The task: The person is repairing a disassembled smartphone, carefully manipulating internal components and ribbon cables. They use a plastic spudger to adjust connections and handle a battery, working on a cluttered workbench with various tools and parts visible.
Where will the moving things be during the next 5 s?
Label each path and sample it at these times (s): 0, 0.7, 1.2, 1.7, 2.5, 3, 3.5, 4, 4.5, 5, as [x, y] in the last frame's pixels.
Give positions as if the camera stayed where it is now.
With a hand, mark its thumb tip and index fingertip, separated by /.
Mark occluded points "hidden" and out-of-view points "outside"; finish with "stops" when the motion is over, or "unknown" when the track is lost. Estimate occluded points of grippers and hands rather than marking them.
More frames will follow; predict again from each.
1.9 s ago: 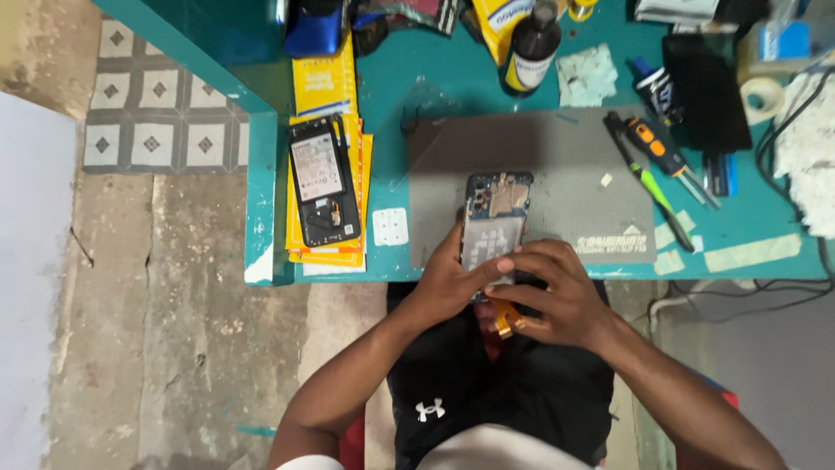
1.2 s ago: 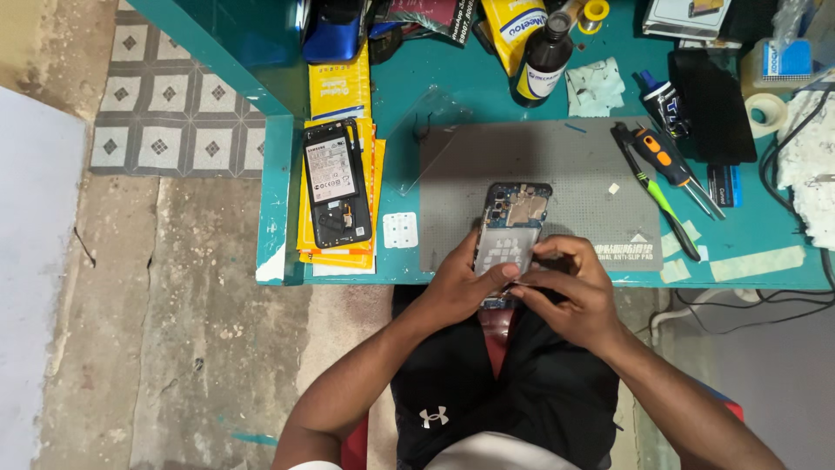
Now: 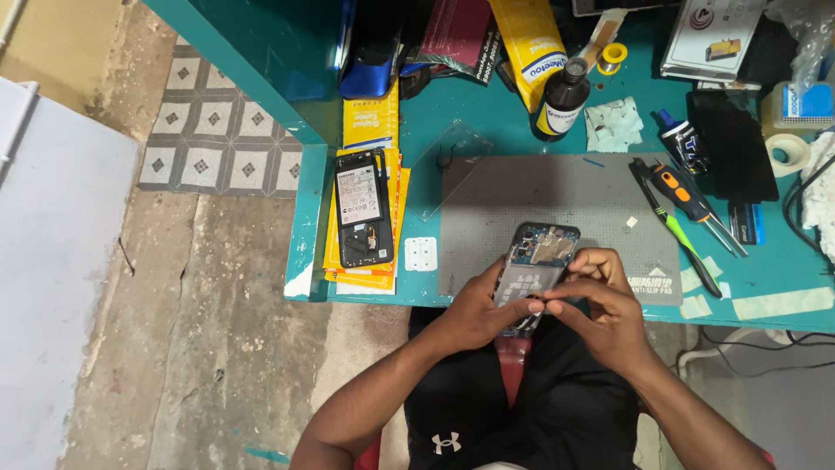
right hand: [550, 310]/[549, 295] [548, 318]/[551, 304] [544, 321]/[545, 306] [545, 317]/[546, 307] [548, 325]/[544, 307] [537, 327]/[535, 309] [539, 340]/[535, 315] [541, 335]/[542, 315] [549, 309]/[552, 298] [551, 302]/[563, 295]

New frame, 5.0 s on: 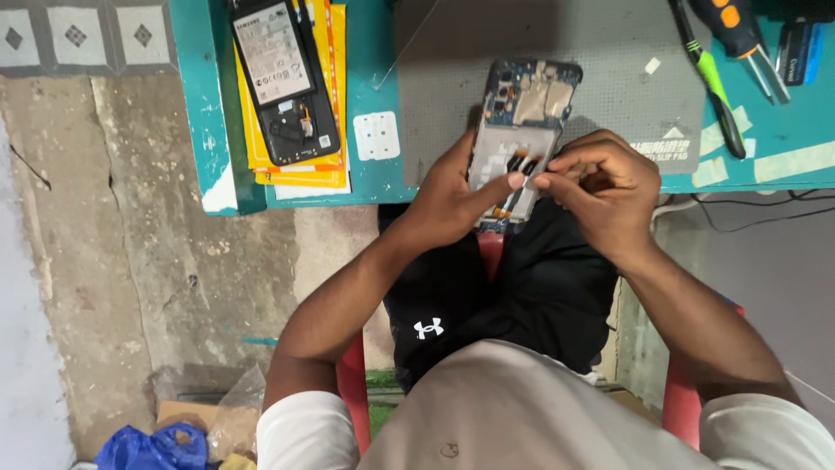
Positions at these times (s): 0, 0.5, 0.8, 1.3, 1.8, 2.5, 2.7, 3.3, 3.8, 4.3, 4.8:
opened smartphone chassis with ribbon cables: [518, 144] [488, 124] [490, 123] [494, 118] [493, 121] [479, 109] [481, 107] [492, 112] [523, 133] [506, 118] [505, 109]
left hand: [519, 179]/[511, 133] [498, 143]/[507, 110] [500, 141]/[506, 106] [501, 138]/[509, 102] [507, 151]/[506, 104] [499, 134]/[487, 85] [501, 141]/[483, 82] [510, 153]/[495, 101] [533, 176]/[517, 121] [517, 152]/[505, 105] [519, 145]/[509, 101]
right hand: [541, 176]/[557, 166] [516, 220]/[525, 184] [509, 223]/[515, 174] [508, 213]/[505, 193] [507, 216]/[506, 189] [777, 48]/[815, 15] outside outside outside [735, 75]/[782, 25] [521, 195]/[527, 157]

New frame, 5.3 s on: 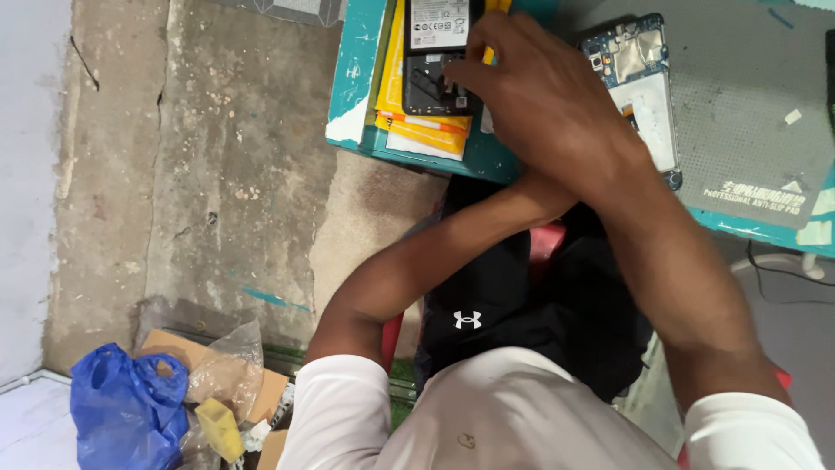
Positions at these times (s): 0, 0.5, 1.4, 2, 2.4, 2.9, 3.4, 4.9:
opened smartphone chassis with ribbon cables: [635, 102] [633, 69] [606, 137] [611, 143] [608, 144] [608, 143] [622, 151] [594, 123]
black plastic speaker cover: [433, 85] [433, 89] [448, 43] [489, 44] [480, 36] [476, 20] [524, 4] [661, 185]
black SIM card tray: [424, 81] [424, 81] [432, 20] [459, 45] [455, 45] [443, 34] [452, 35] [452, 35]
left hand: [617, 159]/[625, 138] [609, 164]/[620, 151] [625, 147]/[621, 98] [633, 144]/[606, 91] [631, 149]/[610, 100] [624, 152]/[610, 96] [634, 151]/[628, 105] [603, 154]/[595, 112]
right hand: [504, 99]/[458, 73] [465, 77]/[433, 69] [460, 66]/[447, 34] [477, 54]/[452, 34] [474, 48]/[460, 29] [465, 47]/[461, 1] [513, 26]/outside [669, 187]/[685, 181]

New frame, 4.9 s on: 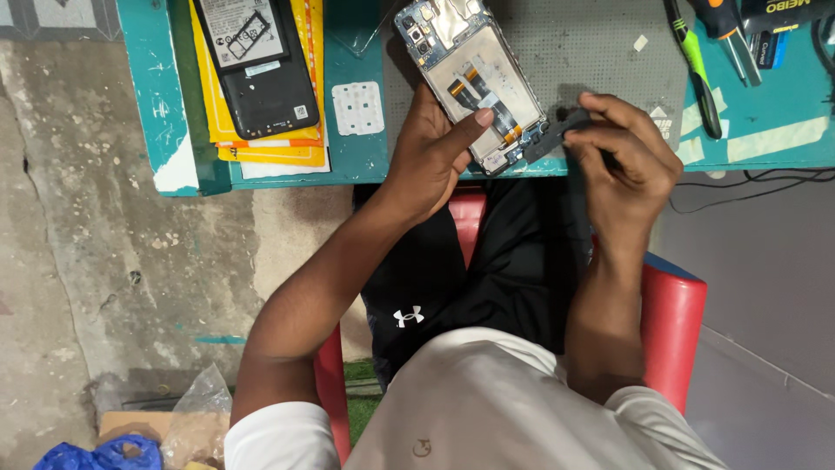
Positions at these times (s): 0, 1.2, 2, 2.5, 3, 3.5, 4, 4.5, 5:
opened smartphone chassis with ribbon cables: [471, 81] [462, 80] [467, 80] [473, 80] [476, 84] [474, 79] [490, 82] [464, 57] [464, 57]
black plastic speaker cover: [556, 134] [591, 111] [540, 145] [529, 155] [528, 165] [528, 163] [568, 144] [580, 118] [574, 103]
left hand: [486, 117]/[472, 66] [479, 111]/[465, 61] [485, 110]/[471, 64] [490, 111]/[475, 68] [485, 113]/[472, 71] [489, 104]/[476, 70] [503, 128]/[500, 96] [482, 103]/[474, 128] [525, 151]/[542, 94]
right hand: [566, 133]/[577, 126] [566, 156]/[639, 70] [501, 175]/[603, 102] [504, 185]/[537, 126] [502, 196]/[537, 126] [503, 191]/[538, 121] [549, 166]/[571, 106] [557, 146]/[593, 80] [549, 142]/[592, 59]

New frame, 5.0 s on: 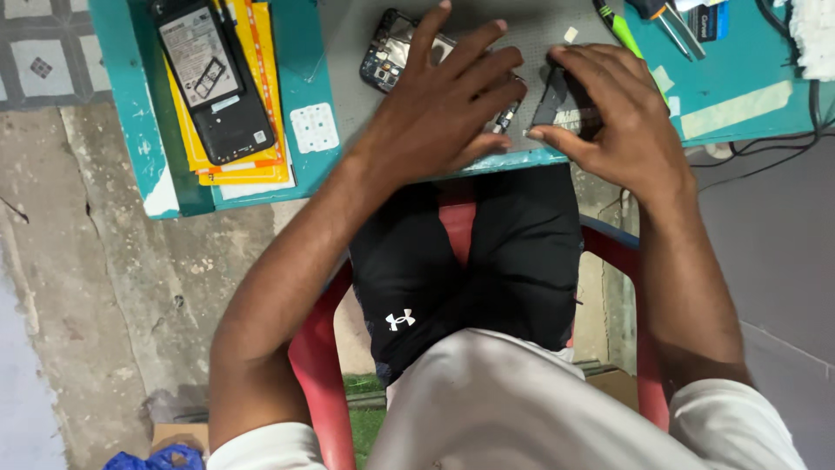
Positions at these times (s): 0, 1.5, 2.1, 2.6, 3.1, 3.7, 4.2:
black plastic speaker cover: [551, 99] [555, 78] [558, 80] [543, 92] [538, 94] [539, 87] [529, 88]
left hand: [507, 149]/[515, 93] [488, 161]/[490, 88] [496, 156]/[498, 96] [487, 159]/[503, 89] [486, 162]/[493, 96] [489, 164]/[505, 86] [485, 137]/[481, 86]
right hand: [532, 139]/[561, 56] [532, 124]/[567, 27] [537, 125]/[574, 26] [529, 128]/[561, 41] [524, 133]/[555, 47] [525, 123]/[554, 39] [514, 125]/[526, 50]

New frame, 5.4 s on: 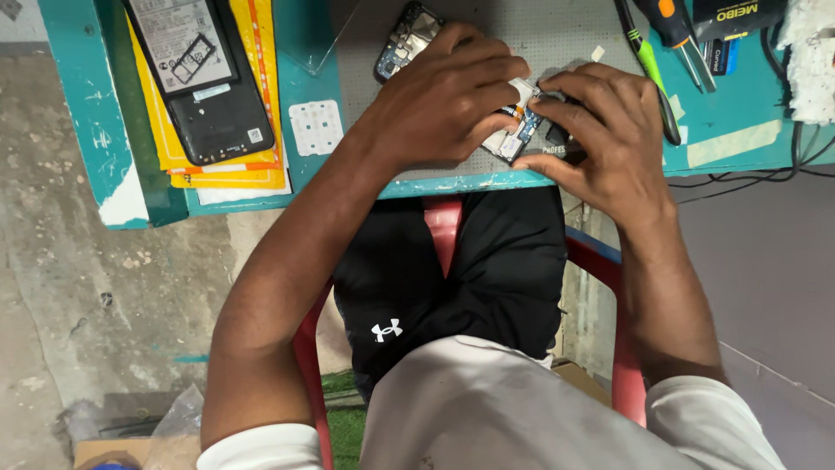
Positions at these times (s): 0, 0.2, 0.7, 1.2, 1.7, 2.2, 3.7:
black plastic speaker cover: [558, 133] [556, 134] [559, 138] [558, 138] [557, 139] [562, 132] [531, 115]

